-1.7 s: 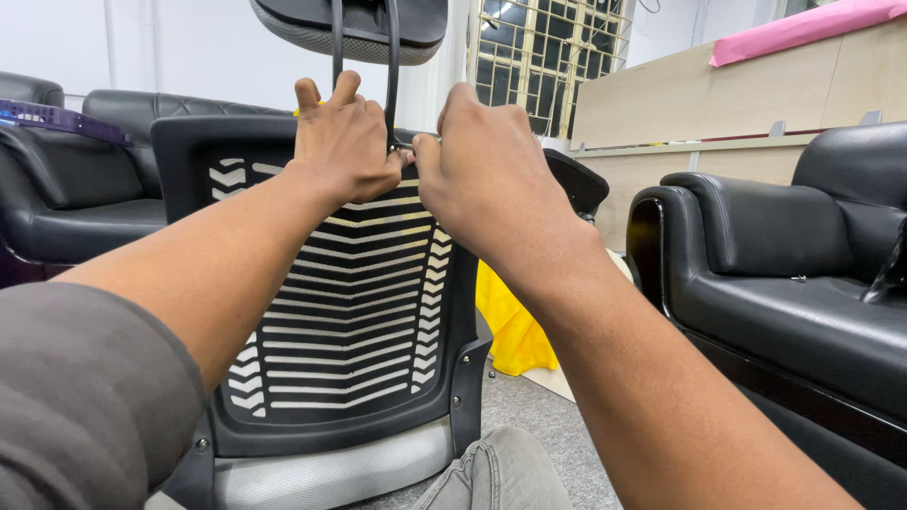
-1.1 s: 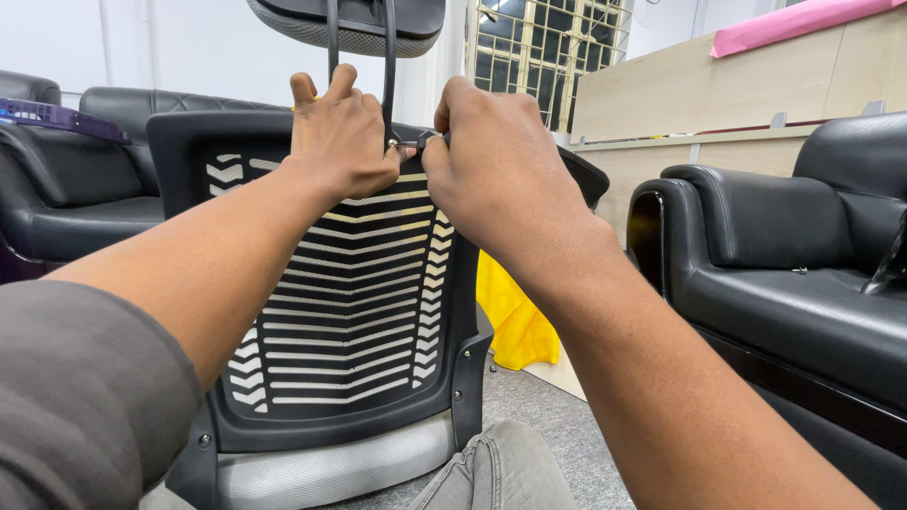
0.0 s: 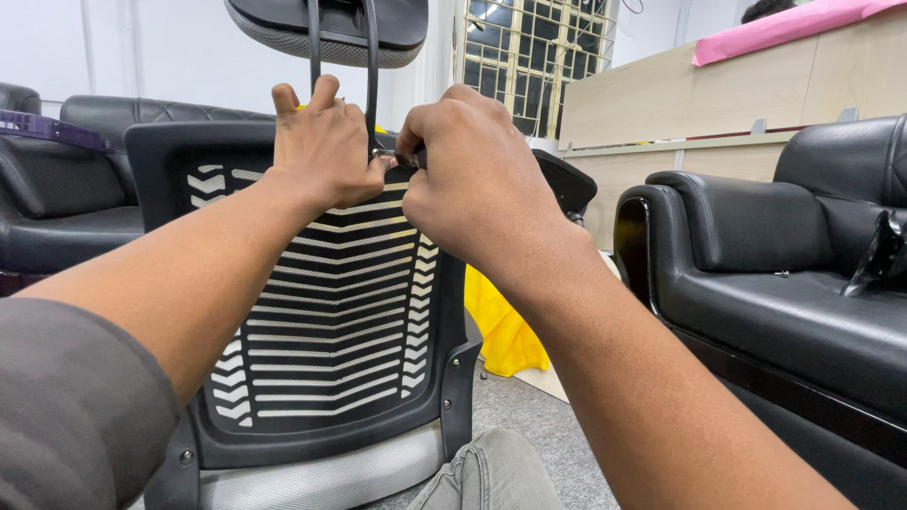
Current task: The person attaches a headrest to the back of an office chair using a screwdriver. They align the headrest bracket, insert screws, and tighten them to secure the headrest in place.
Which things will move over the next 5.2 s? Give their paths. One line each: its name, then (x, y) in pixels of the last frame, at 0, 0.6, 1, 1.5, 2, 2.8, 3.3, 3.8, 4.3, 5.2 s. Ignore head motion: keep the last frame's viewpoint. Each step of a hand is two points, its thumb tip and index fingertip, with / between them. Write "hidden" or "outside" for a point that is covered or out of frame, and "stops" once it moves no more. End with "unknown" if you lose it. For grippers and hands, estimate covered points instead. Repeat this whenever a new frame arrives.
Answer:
black-handled screwdriver: (414, 157) (413, 159) (416, 156) (401, 155) (393, 155) (404, 153) (430, 155) (429, 157) (391, 156) (399, 155)
right hand: (441, 173)/(415, 156) (430, 172)/(419, 151) (428, 173)/(429, 142) (414, 142)/(449, 139) (411, 140)/(444, 148) (407, 159)/(416, 132) (441, 170)/(428, 138) (446, 176)/(427, 141) (436, 178)/(399, 155) (389, 159)/(424, 152)

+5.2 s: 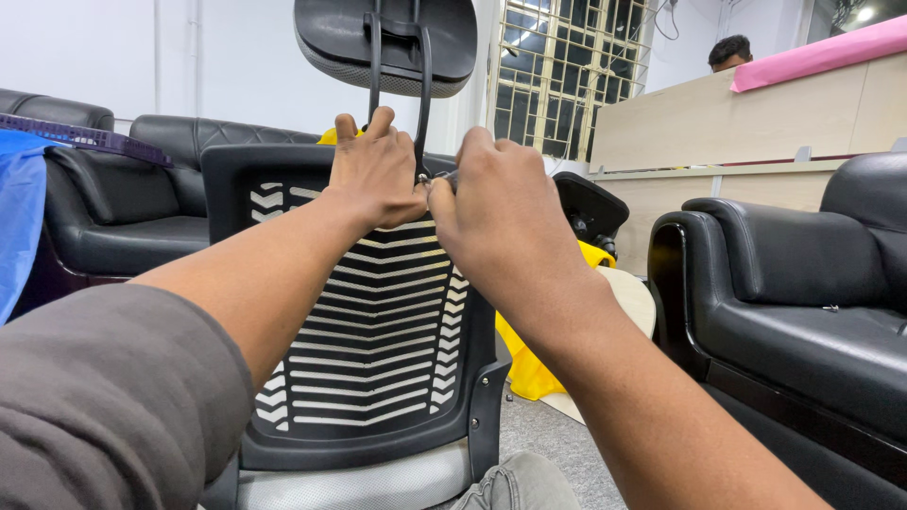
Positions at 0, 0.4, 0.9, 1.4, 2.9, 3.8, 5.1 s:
right hand: (442, 182)/(474, 176) (456, 195)/(470, 163) (461, 173)/(471, 150) (464, 166)/(475, 144) (476, 137)/(514, 141) (470, 139)/(498, 151) (461, 192)/(478, 179)

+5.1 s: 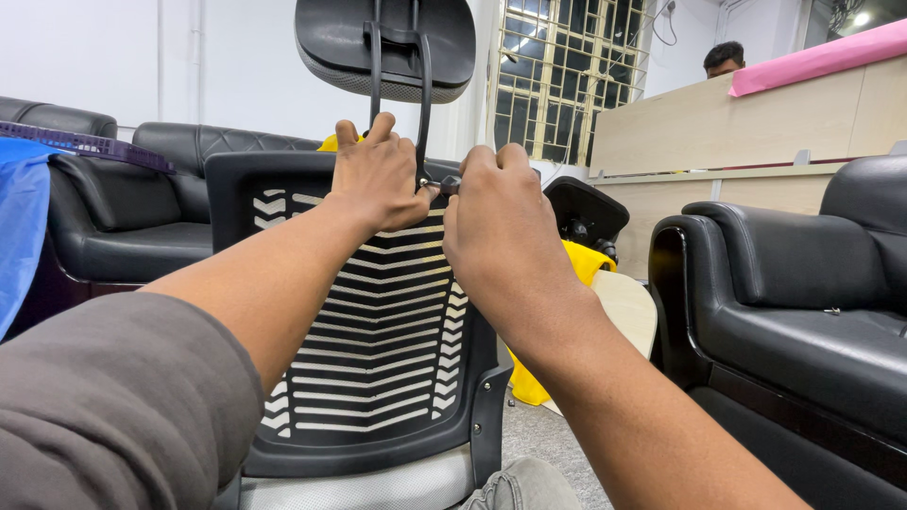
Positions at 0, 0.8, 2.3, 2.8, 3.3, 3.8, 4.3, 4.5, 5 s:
black-handled screwdriver: (451, 184) (445, 183) (470, 180) (463, 171) (453, 187) (447, 187) (468, 180) (480, 183) (481, 173)
right hand: (458, 196)/(475, 183) (455, 173)/(494, 181) (454, 182)/(480, 177) (448, 173)/(480, 165) (461, 198)/(472, 182) (453, 204)/(471, 183) (453, 186)/(483, 181) (466, 167)/(497, 150) (461, 162)/(500, 144)

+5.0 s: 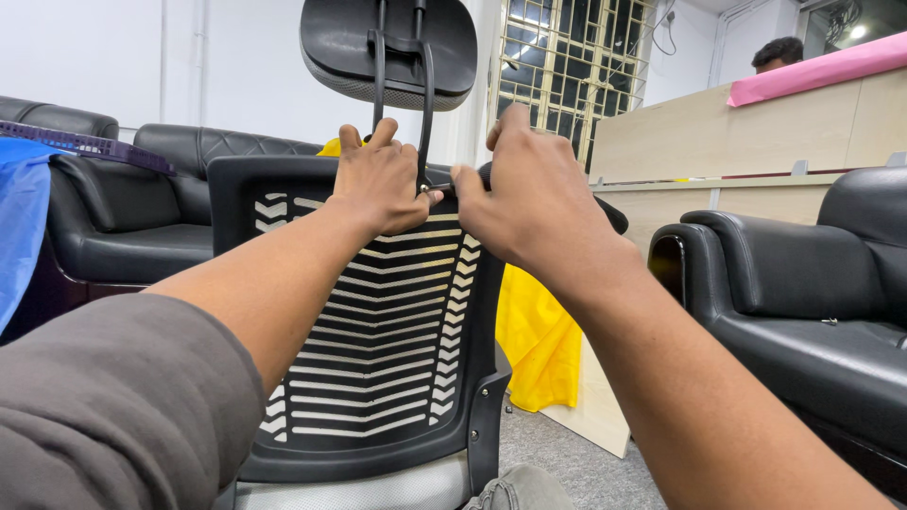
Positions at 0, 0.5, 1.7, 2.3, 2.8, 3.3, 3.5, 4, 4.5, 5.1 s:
black-handled screwdriver: (482, 177) (460, 200) (481, 173) (459, 183) (459, 179) (480, 172) (471, 164) (487, 168) (492, 173) (481, 185)
right hand: (462, 166)/(501, 148) (461, 194)/(485, 158) (495, 177)/(507, 144) (458, 184)/(480, 178) (464, 176)/(478, 159) (475, 175)/(492, 154) (467, 157)/(499, 156) (473, 171)/(491, 164) (477, 171)/(499, 164) (495, 155)/(524, 175)

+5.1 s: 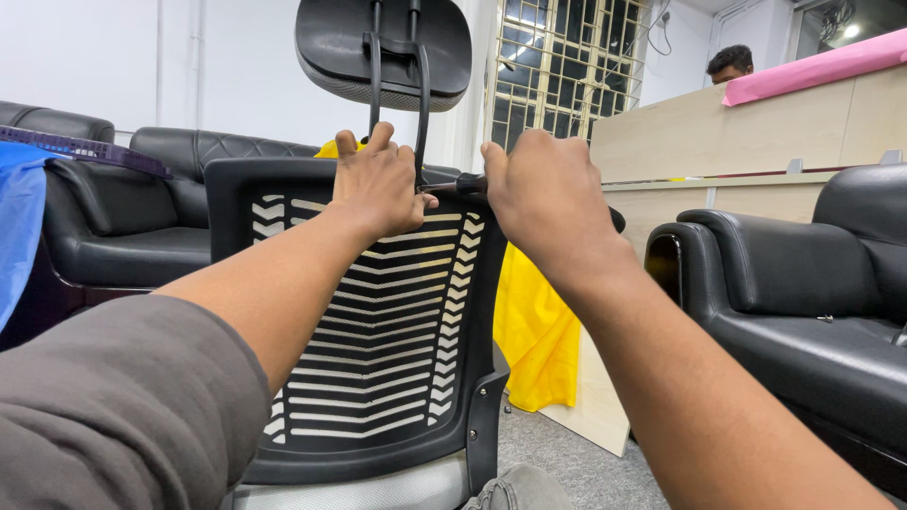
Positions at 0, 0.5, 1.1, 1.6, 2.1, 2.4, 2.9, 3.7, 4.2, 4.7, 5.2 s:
black-handled screwdriver: (476, 184) (463, 178) (466, 175) (484, 175) (469, 177) (467, 174) (456, 175) (465, 165) (470, 166) (481, 161) (486, 165)
right hand: (489, 154)/(519, 173) (479, 153)/(511, 171) (470, 149)/(501, 150) (475, 175)/(507, 154) (462, 184)/(473, 160) (468, 143)/(516, 158) (467, 153)/(492, 154) (465, 164)/(481, 153) (462, 164)/(475, 146) (472, 155)/(490, 137) (486, 166)/(493, 149)

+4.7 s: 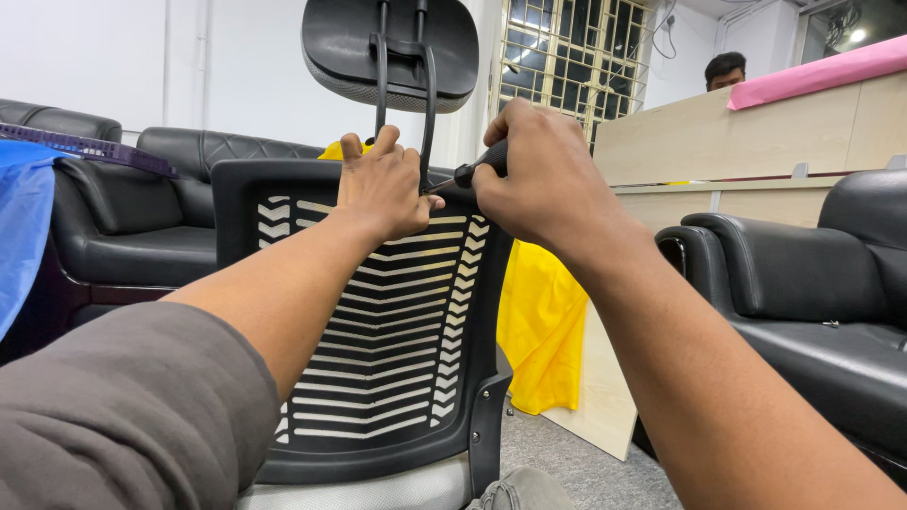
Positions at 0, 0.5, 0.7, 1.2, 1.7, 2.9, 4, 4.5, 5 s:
black-handled screwdriver: (488, 162) (493, 166) (487, 175) (481, 172) (487, 170) (464, 176) (479, 184) (478, 187) (481, 162)
right hand: (479, 156)/(497, 138) (492, 167)/(500, 150) (479, 188)/(491, 163) (473, 187)/(477, 162) (477, 183)/(485, 161) (461, 186)/(472, 160) (483, 145)/(514, 155) (484, 158)/(527, 189) (471, 166)/(477, 151)

